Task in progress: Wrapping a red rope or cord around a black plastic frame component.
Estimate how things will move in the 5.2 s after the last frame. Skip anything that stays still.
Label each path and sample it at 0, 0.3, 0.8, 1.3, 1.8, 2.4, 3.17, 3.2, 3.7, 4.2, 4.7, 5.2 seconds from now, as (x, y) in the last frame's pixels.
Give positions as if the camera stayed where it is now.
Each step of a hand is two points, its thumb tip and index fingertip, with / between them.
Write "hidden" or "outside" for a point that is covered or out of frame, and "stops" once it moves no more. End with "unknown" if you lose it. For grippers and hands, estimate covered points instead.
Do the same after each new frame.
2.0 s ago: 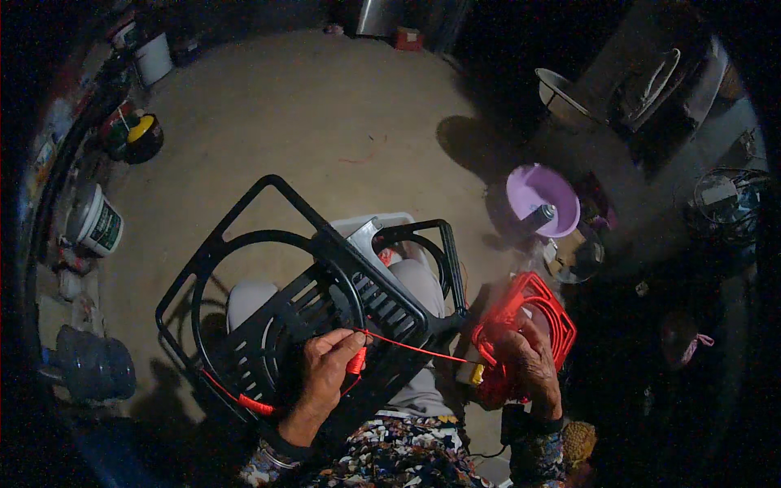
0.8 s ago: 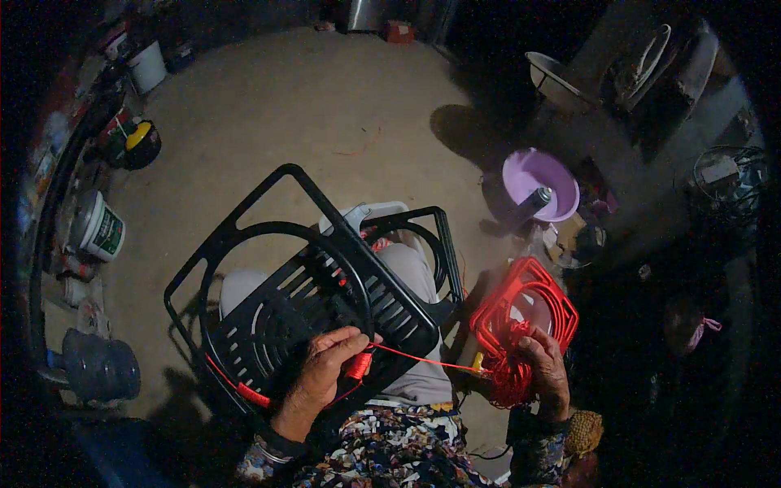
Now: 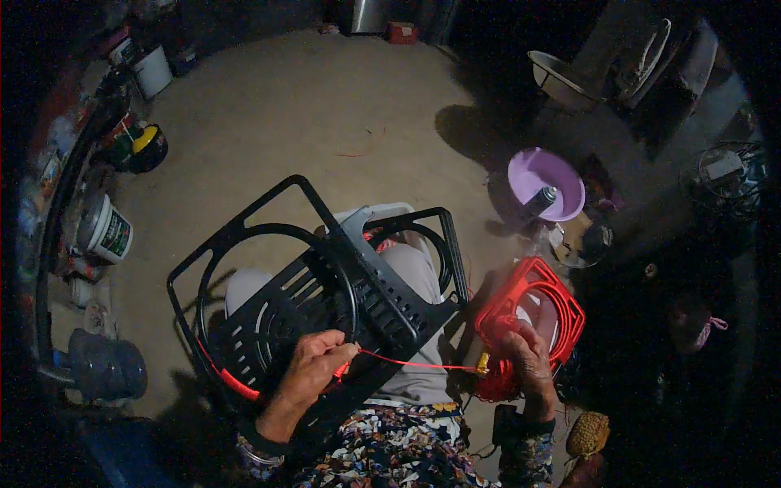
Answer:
black plastic frame with ring: (293, 307) (277, 317) (270, 311) (269, 283) (266, 280) (273, 286) (279, 288) (273, 292) (284, 291) (275, 292) (275, 291) (268, 289)
bundle of red cord: (500, 366) (491, 361) (488, 356) (404, 337) (383, 324) (356, 312) (303, 289) (316, 298) (481, 390) (459, 345) (421, 334) (379, 319)
left hand: (356, 347)/(352, 360) (338, 342)/(334, 356) (325, 357)/(320, 345) (359, 354)/(351, 339) (357, 339)/(350, 329) (348, 355)/(352, 333) (365, 345)/(360, 342) (364, 342)/(359, 341) (364, 339)/(355, 319) (360, 338)/(347, 321) (354, 338)/(347, 322) (351, 338)/(348, 322)
right hand: (507, 335)/(506, 337) (498, 327)/(493, 327) (495, 322)/(485, 319) (416, 350)/(417, 329) (403, 345)/(387, 311) (398, 332)/(385, 291) (326, 272)/(319, 252) (339, 266)/(331, 253) (485, 359)/(477, 346) (473, 321)/(459, 324) (421, 335)/(433, 320) (386, 336)/(392, 310)

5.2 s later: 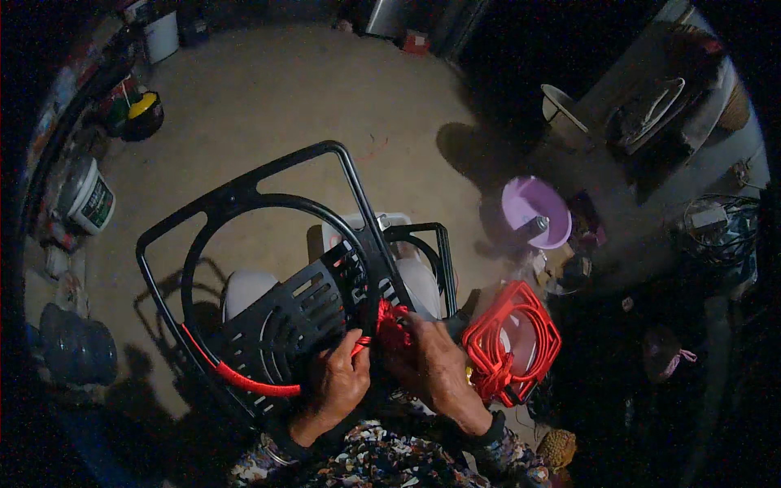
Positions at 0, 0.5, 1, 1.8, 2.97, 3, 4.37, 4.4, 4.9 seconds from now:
black plastic frame with ring: (278, 290) (279, 287) (285, 288) (298, 290) (282, 287) (277, 286) (285, 290) (282, 290) (290, 287)
bundle of red cord: (395, 332) (370, 313) (351, 301) (487, 377) (375, 309) (368, 308) (318, 295) (312, 292) (489, 342)
left hand: (363, 348)/(361, 333) (360, 359)/(362, 334) (358, 361)/(358, 353) (376, 348)/(368, 325) (363, 349)/(361, 329) (361, 346)/(359, 327) (351, 365)/(343, 363) (350, 364)/(342, 362) (367, 347)/(362, 323)
right hand: (400, 348)/(409, 324) (401, 337)/(398, 319) (357, 302)/(343, 277) (493, 359)/(490, 345) (398, 328)/(399, 305) (394, 323)/(394, 300) (333, 300)/(323, 271) (331, 299)/(322, 272) (490, 332)/(476, 316)

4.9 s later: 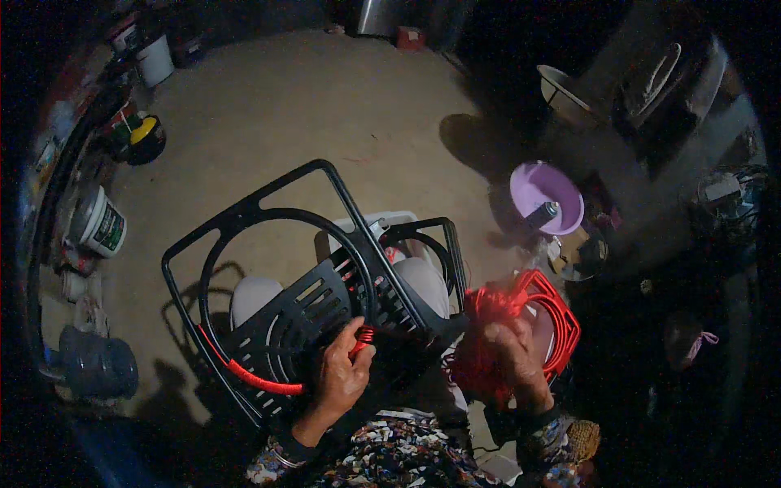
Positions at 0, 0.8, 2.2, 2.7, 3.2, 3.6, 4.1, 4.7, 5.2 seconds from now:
black plastic frame with ring: (290, 295) (300, 305) (326, 335) (326, 339) (326, 334) (321, 334) (322, 332) stops
bundle of red cord: (488, 339) (477, 356) stops
left hand: (369, 348)/(363, 326) (372, 340)/(372, 339) (407, 361)/(403, 376) (406, 376)/(404, 389) (399, 382)/(400, 394) (400, 399)/(392, 394) (412, 390)/(401, 395) (395, 399)/(399, 392) (403, 391)/(398, 388)
right hand: (487, 329)/(474, 313) (482, 334)/(474, 339) (454, 347)/(453, 346) (459, 354)/(455, 353) (457, 350)/(455, 342) stops

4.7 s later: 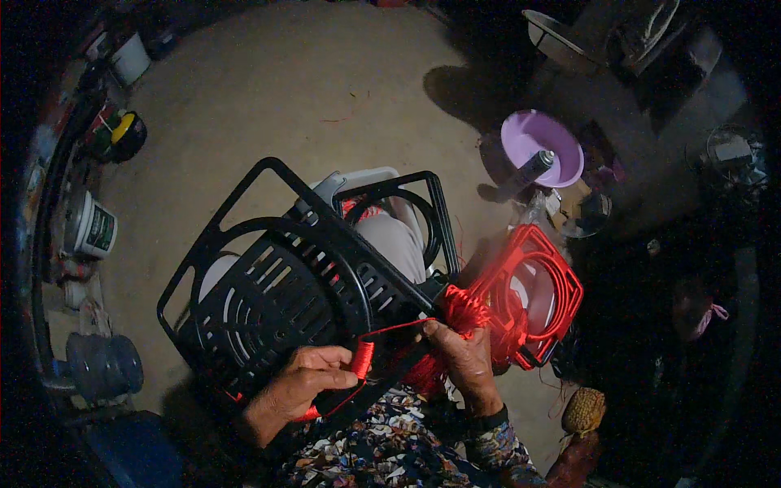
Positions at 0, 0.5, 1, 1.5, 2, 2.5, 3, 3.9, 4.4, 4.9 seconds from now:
bundle of red cord: (451, 332) (448, 333) (448, 335) (441, 334) (438, 334) (442, 334) (439, 335) stops
left hand: (357, 378)/(365, 368) (368, 368)/(365, 364) (362, 367)/(363, 362) (353, 373)/(360, 369) (358, 363)/(359, 366) (349, 352)/(363, 357) (347, 350)/(365, 361) (348, 348)/(360, 347) (344, 345)/(355, 347) (350, 355)/(357, 341)
right hand: (429, 323)/(431, 311) (424, 326)/(428, 308) (423, 325)/(427, 305) (417, 326)/(421, 311) (414, 326)/(418, 316) (416, 324)/(424, 325) (414, 326)/(424, 329) (408, 332)/(414, 317) stops

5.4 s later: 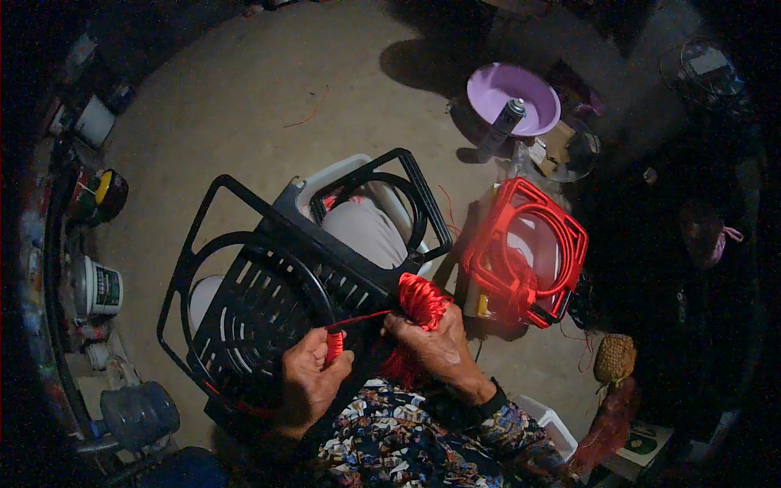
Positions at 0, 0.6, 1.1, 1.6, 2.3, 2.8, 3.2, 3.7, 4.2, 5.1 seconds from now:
left hand: (348, 351)/(348, 348) (347, 355)/(351, 373) (324, 346)/(345, 359) (334, 354)/(337, 362) (349, 361)/(332, 353) (352, 355)/(337, 358) (357, 349)/(343, 353) (327, 323)/(352, 335) (339, 333)/(350, 345) (331, 331)/(354, 341)

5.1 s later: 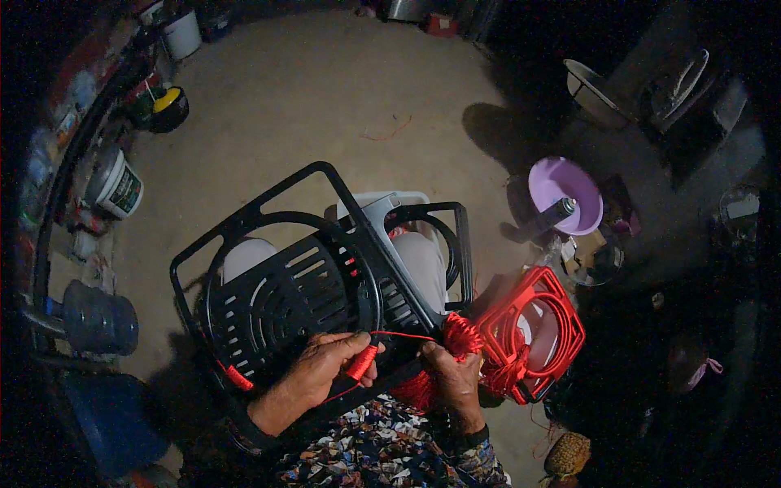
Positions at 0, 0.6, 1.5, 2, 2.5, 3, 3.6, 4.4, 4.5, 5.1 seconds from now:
black plastic frame with ring: (298, 299) (293, 295) (304, 277) (283, 258) (248, 235) (238, 230) (252, 250) (285, 266) stops
bundle of red cord: (448, 354) (445, 354) (447, 355) (473, 381) (501, 362) (452, 336) (361, 291) (358, 284) (348, 285) (467, 351)
left hand: (365, 336)/(378, 352) (368, 349)/(367, 363) (371, 340)/(368, 339) (360, 323)/(355, 314) (338, 301)/(332, 289) (331, 295)/(325, 282) (353, 324)/(353, 308) (351, 351)/(348, 342) (351, 351)/(347, 344) (357, 321)/(356, 320)
right hand: (429, 344)/(431, 335) (425, 343)/(431, 332) (433, 343)/(440, 339) (479, 395)/(465, 358) (538, 354)/(522, 343) (451, 332)/(451, 307) (385, 309)/(379, 283) (368, 302)/(359, 279) (355, 296)/(347, 277) (514, 306)/(466, 287)

